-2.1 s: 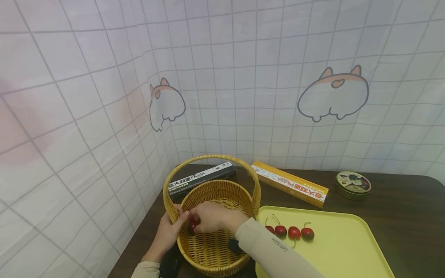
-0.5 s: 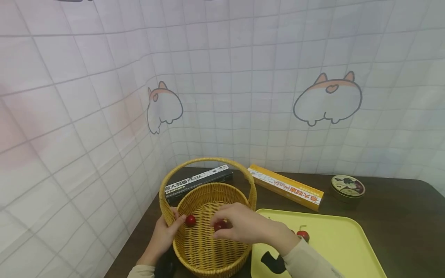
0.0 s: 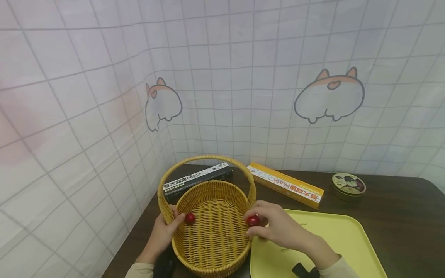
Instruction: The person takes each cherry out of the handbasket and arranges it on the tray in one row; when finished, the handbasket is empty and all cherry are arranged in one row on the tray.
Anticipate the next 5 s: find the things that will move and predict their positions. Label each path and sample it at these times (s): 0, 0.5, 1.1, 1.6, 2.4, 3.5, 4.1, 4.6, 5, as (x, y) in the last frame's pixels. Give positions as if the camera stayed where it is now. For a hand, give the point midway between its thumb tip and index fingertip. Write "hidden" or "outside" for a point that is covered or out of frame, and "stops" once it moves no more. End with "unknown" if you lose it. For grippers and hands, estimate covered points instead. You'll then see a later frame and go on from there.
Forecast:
dark red cherry: (254, 221) (286, 213) (321, 224) (321, 231) (317, 235) stops
right hand: (243, 223) (276, 214) (309, 223) (311, 230) (308, 235) (319, 217) (305, 222) (289, 232) (249, 233)

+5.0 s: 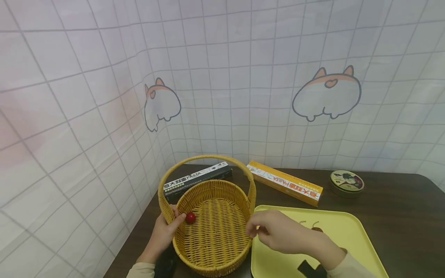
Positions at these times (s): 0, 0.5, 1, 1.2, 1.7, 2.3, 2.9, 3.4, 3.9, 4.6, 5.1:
red cherry: (191, 218) (191, 218) (191, 218) (191, 218) (191, 218) (193, 221) (197, 224) (197, 219) (219, 224) (262, 227) (291, 218)
right hand: (250, 231) (205, 231) (199, 211) (197, 210) (195, 211) (194, 221) (198, 227) (195, 219) (214, 224) (256, 226) (284, 217)

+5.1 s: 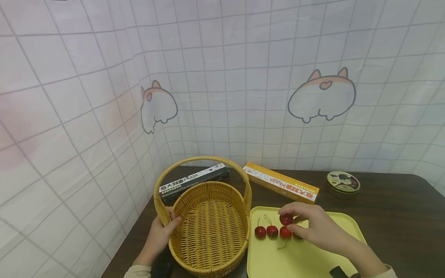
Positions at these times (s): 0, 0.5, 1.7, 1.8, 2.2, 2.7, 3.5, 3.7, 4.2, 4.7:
red cherry: (286, 219) (315, 203) (333, 225) (332, 227) (329, 231) (329, 233) stops
right hand: (280, 218) (307, 202) (323, 222) (323, 223) (318, 228) (316, 229) (314, 228) (314, 227) (326, 207) (327, 201)

